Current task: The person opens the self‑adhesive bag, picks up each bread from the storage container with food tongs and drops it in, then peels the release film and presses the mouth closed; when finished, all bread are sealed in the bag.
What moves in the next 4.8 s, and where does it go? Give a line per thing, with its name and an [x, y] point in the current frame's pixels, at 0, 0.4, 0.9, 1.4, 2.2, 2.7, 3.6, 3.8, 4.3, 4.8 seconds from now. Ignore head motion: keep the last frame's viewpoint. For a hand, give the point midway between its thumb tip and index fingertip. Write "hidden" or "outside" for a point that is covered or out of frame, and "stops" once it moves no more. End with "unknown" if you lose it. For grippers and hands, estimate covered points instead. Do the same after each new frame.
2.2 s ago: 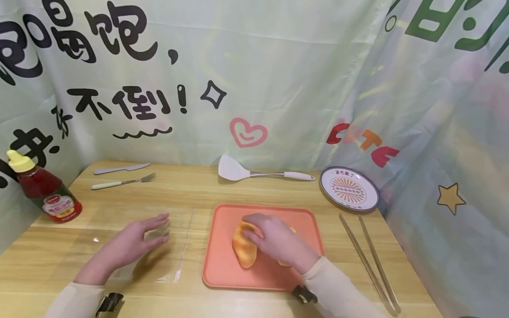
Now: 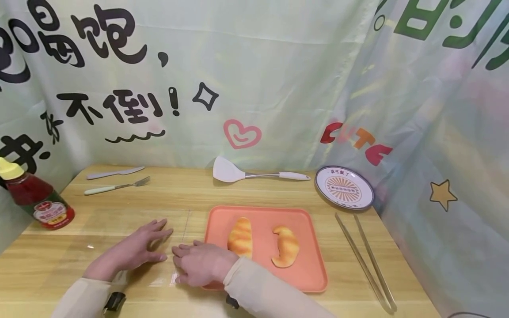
clear self-adhesive plastic bag: [126, 246] [127, 246] [127, 245] [128, 244] [131, 239] stops
left hand: [173, 246] [172, 242] [173, 243] [170, 237] [165, 224] [166, 224] [166, 220] [166, 221] [166, 219] [164, 215]

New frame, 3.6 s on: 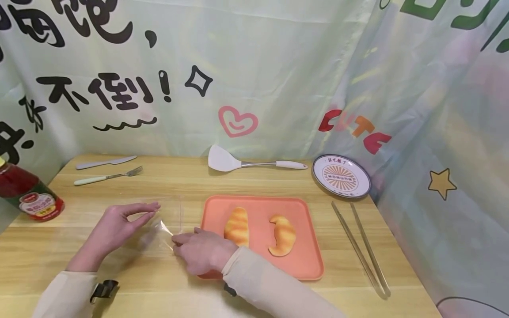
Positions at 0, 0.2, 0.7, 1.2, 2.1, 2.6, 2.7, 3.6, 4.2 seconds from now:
right hand: [183, 258] [182, 257] [180, 258] [182, 258] [182, 255] [188, 248] [190, 243] [296, 208] [356, 227]

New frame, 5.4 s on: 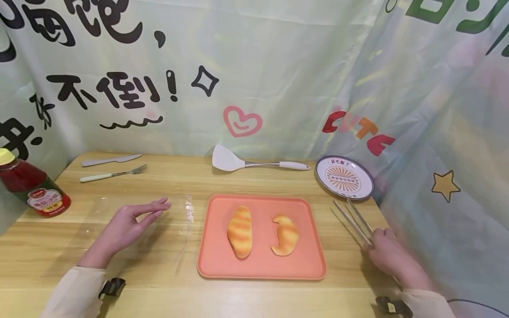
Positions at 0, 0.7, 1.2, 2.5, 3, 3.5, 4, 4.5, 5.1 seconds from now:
metal food tongs: [366, 236] [353, 225] [339, 241] [331, 248] [330, 239] [313, 226] [292, 221] [270, 218] [251, 223]
crescent croissant bread: [287, 235] [287, 235] [287, 235] [287, 235] [284, 223] [266, 213] [246, 212] [225, 213] [207, 222]
right hand: [377, 243] [366, 236] [356, 253] [352, 265] [347, 253] [329, 240] [310, 234] [288, 229] [270, 231]

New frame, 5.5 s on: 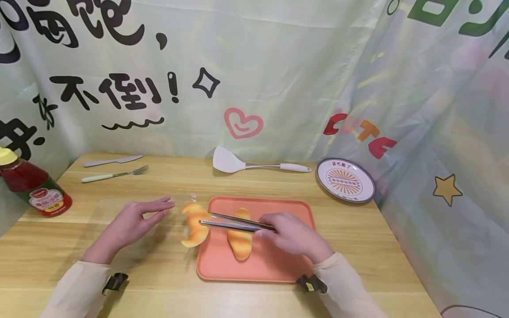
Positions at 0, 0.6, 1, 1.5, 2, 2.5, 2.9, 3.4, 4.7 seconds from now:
metal food tongs: [240, 224] [231, 223] [234, 220] [225, 222] [216, 223] [204, 225] [202, 224] [195, 222] [193, 220]
crescent croissant bread: [198, 224] [188, 224] [192, 222] [185, 224] [177, 228] [166, 231] [164, 232] [157, 233] [158, 231]
right hand: [260, 234] [252, 233] [254, 230] [246, 232] [238, 233] [227, 233] [222, 232] [215, 230] [211, 228]

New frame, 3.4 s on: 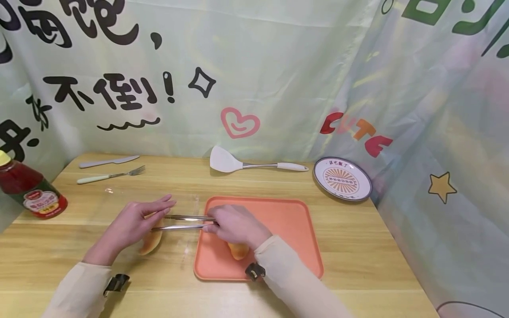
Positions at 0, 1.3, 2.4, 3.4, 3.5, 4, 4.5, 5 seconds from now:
metal food tongs: [192, 223] [189, 221] [232, 212] [284, 221] [286, 224] [293, 244] [287, 258] [283, 258]
right hand: [212, 230] [208, 228] [251, 223] [306, 238] [310, 242] [316, 260] [310, 275] [306, 275]

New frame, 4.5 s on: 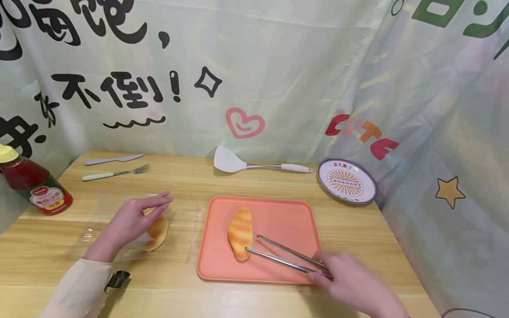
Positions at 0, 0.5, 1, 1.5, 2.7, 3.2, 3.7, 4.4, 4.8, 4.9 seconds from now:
metal food tongs: [291, 260] [287, 259] [289, 256] [291, 250] [266, 238] [258, 237] [246, 232] [238, 227] [230, 227] [229, 227]
oblong striped bread: [240, 234] [240, 234] [241, 233] [239, 232] [216, 230] [210, 231] [198, 228] [190, 226] [183, 226] [181, 226]
right hand: [314, 277] [310, 277] [313, 272] [315, 263] [294, 244] [286, 241] [274, 235] [264, 229] [257, 228] [256, 228]

